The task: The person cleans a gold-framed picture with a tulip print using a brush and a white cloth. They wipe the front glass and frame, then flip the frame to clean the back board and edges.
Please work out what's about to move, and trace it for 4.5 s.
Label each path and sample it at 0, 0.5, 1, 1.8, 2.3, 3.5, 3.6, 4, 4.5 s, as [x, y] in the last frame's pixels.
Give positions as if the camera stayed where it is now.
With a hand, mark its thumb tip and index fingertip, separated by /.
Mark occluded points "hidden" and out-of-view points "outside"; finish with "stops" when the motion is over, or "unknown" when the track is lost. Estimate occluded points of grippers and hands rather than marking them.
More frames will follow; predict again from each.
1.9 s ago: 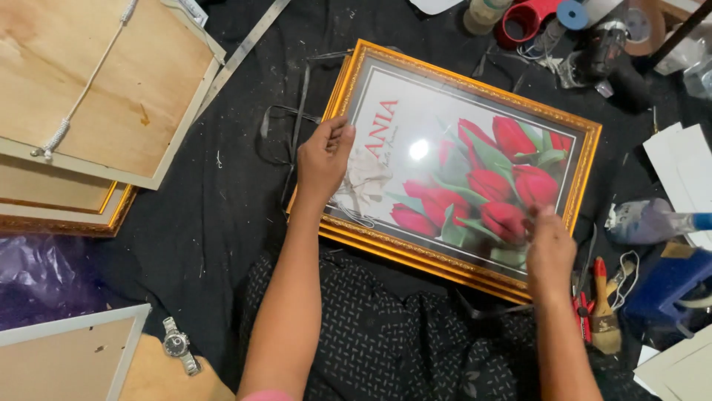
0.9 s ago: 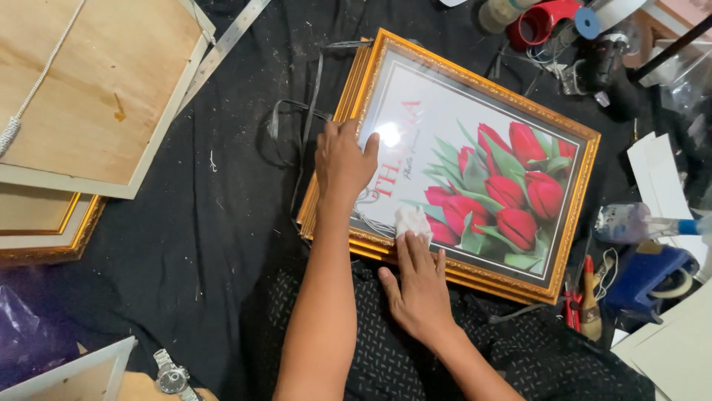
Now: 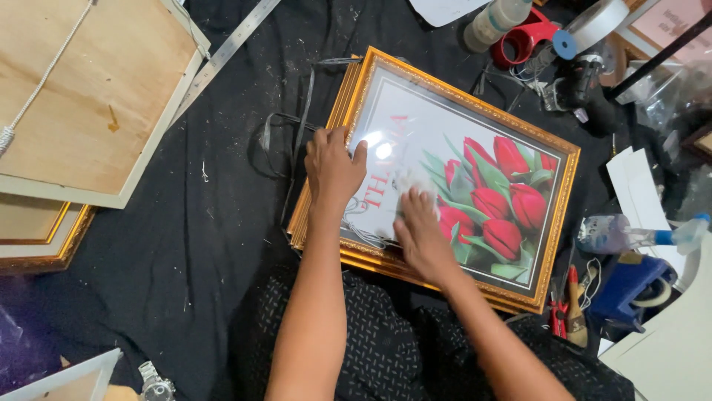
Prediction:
white cloth: [414, 189] [420, 171] [418, 163] [472, 107] [448, 255] [504, 181] [519, 145] [497, 235] [545, 157]
left hand: [363, 143]/[345, 132] [367, 148]/[341, 130] [370, 149]/[343, 130] [408, 167]/[389, 138] [407, 172]/[389, 144] [394, 162]/[378, 143] [389, 154]/[375, 136] [390, 162]/[377, 141] [378, 153]/[357, 127]
right hand: [394, 222]/[403, 197] [391, 199]/[407, 173] [391, 192]/[409, 167] [440, 128]/[460, 112] [419, 291]/[435, 258] [473, 202]/[489, 186] [488, 164]/[505, 152] [474, 259]/[482, 241] [508, 176]/[529, 163]

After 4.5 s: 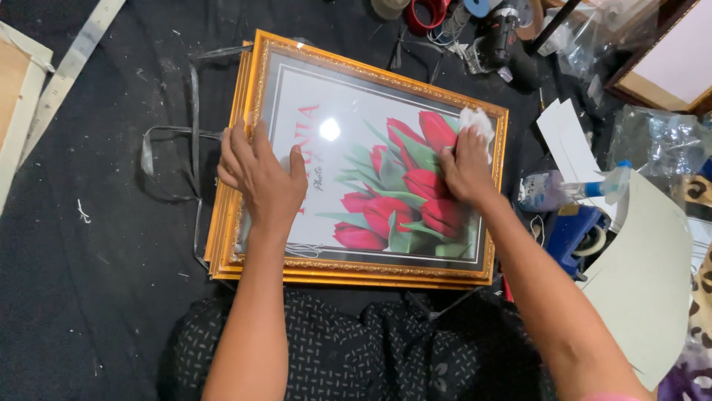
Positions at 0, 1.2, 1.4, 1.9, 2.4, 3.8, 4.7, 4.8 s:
gold-framed tulip picture: [373, 163] [373, 163] [373, 163] [373, 163] [373, 163] [386, 177] [380, 174] [378, 176]
white cloth: [475, 124] [505, 109] [500, 108] [320, 54] [258, 137] [500, 151] [444, 198] [352, 205]
left hand: [293, 152]/[262, 126] [277, 151]/[239, 127] [272, 144]/[236, 126] [182, 130]/[214, 136] [184, 123]/[185, 134] [247, 131]/[233, 143] [236, 127]/[235, 143] [236, 130]/[234, 146]
right hand: [441, 149]/[462, 131] [486, 125]/[501, 116] [483, 112]/[489, 118] [281, 71]/[299, 65] [251, 184]/[252, 155] [471, 161]/[493, 150] [409, 220]/[435, 204] [315, 250]/[341, 215]

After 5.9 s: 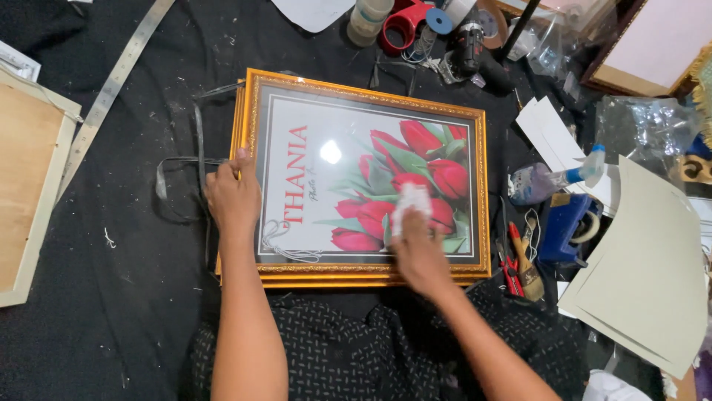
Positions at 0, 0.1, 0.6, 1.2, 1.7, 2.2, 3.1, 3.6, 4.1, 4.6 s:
gold-framed tulip picture: [368, 179] [369, 180] [369, 186] [369, 188] [364, 184] [370, 186] [403, 130] [396, 185] [384, 192] [383, 189]
white cloth: [412, 205] [463, 196] [263, 101] [469, 134] [445, 241] [483, 232] [578, 211] [561, 234] [523, 225] [518, 227]
left hand: [246, 150]/[241, 167] [248, 151]/[241, 167] [238, 153]/[236, 169] [257, 162]/[237, 169] [256, 165]/[222, 163] [246, 167]/[227, 179] [90, 224]/[95, 153] [243, 195]/[241, 149] [222, 171]/[247, 158] [222, 170]/[245, 160]
right hand: [395, 237]/[405, 215] [436, 213]/[453, 201] [238, 146]/[252, 114] [447, 154]/[458, 141] [464, 240]/[454, 225] [478, 194]/[483, 204] [642, 178]/[599, 157] [546, 209]/[533, 179] [508, 204]/[506, 187] [504, 207]/[498, 189]

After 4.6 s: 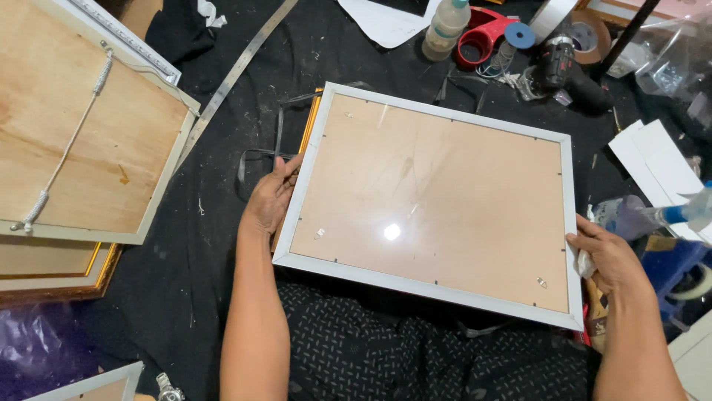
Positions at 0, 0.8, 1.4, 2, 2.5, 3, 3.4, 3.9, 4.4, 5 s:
gold-framed tulip picture: [432, 198] [416, 196] stops
white cloth: [585, 262] [551, 247] [487, 255] [421, 273] [161, 238] [176, 228] [177, 230] [200, 210] [208, 205] [208, 204]
red-tipped wooden paintbrush: [598, 310] [598, 310] [594, 303] [497, 289] [265, 218] [353, 269] [254, 245] [271, 146] [510, 232] [275, 157]
left hand: [279, 159]/[305, 155] [315, 175]/[281, 153] [476, 276]/[486, 246] [413, 277]/[421, 274] [169, 245]/[169, 238] [184, 234]/[181, 229] [182, 237]/[179, 232] [202, 216]/[203, 210] [213, 216]/[221, 204] [215, 213]/[220, 207]
right hand: [570, 237]/[567, 216] [570, 224]/[575, 208] [580, 296]/[592, 293] [488, 286]/[488, 282] [283, 202]/[282, 216] [372, 262]/[377, 258] [295, 241]/[294, 224] [292, 148]/[298, 141] [538, 220]/[546, 234] [295, 149]/[298, 149]

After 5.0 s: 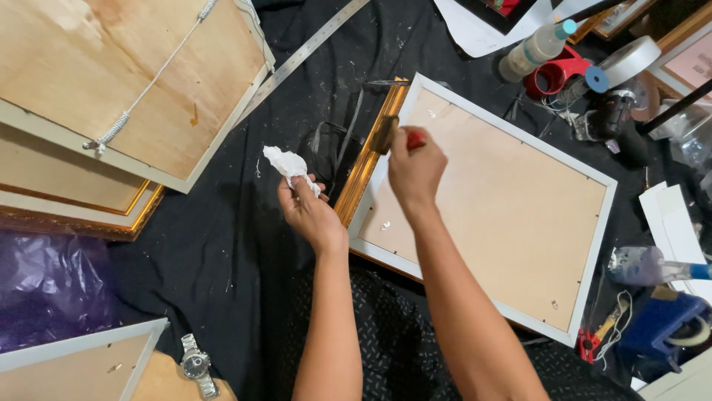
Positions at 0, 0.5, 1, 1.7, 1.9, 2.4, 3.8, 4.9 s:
white cloth: [289, 167] [324, 164] [353, 164] [387, 112] [372, 113] [401, 121] [399, 127] [354, 123]
red-tipped wooden paintbrush: [397, 136] [584, 268] [468, 110] [431, 140] [431, 101] [564, 169] [624, 195] [423, 132]
left hand: [296, 178]/[298, 172] [327, 175]/[328, 166] [356, 181]/[352, 168] [382, 142]/[376, 112] [376, 134]/[362, 111] [400, 139]/[391, 116] [388, 140]/[397, 120] [352, 132]/[342, 112]
right hand: [399, 132]/[396, 132] [588, 265]/[589, 271] [476, 107]/[472, 100] [434, 129]/[429, 142] [440, 98]/[436, 98] [564, 159]/[560, 174] [634, 185]/[639, 192] [429, 131]/[424, 124]

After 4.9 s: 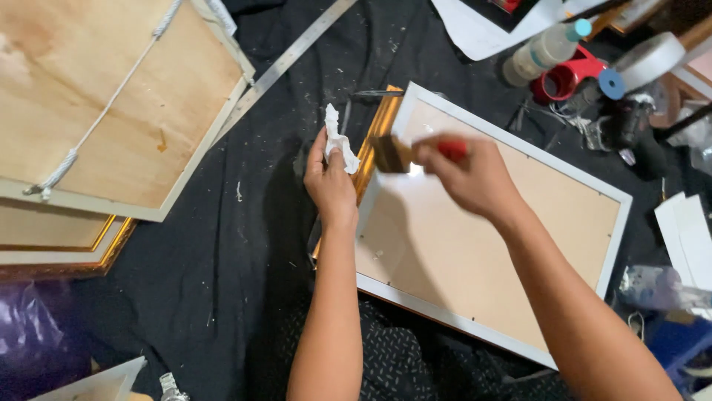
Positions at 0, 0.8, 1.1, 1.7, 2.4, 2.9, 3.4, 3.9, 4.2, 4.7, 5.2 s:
white cloth: [339, 140] [342, 138] [348, 140] [371, 139] [293, 153] [332, 145] [325, 140] [340, 146] [338, 145] [352, 154] [308, 137]
red-tipped wooden paintbrush: [414, 153] [437, 120] [418, 171] [581, 240] [352, 270] [553, 323] [554, 264] [427, 200] [525, 187] [447, 156] [662, 214]
left hand: [337, 151]/[326, 128] [336, 151]/[333, 129] [341, 149]/[340, 130] [355, 146]/[367, 126] [278, 163]/[285, 137] [320, 152]/[328, 139] [312, 148]/[319, 141] [326, 150]/[332, 144] [326, 149]/[331, 141] [341, 154]/[346, 147] [300, 152]/[300, 140]
right hand: [420, 152]/[415, 142] [442, 127]/[432, 128] [423, 165]/[420, 164] [593, 241]/[586, 234] [350, 270]/[348, 268] [560, 315]/[553, 332] [558, 268]/[555, 258] [422, 201]/[421, 197] [526, 190]/[523, 181] [446, 148]/[437, 163] [668, 204]/[662, 221]

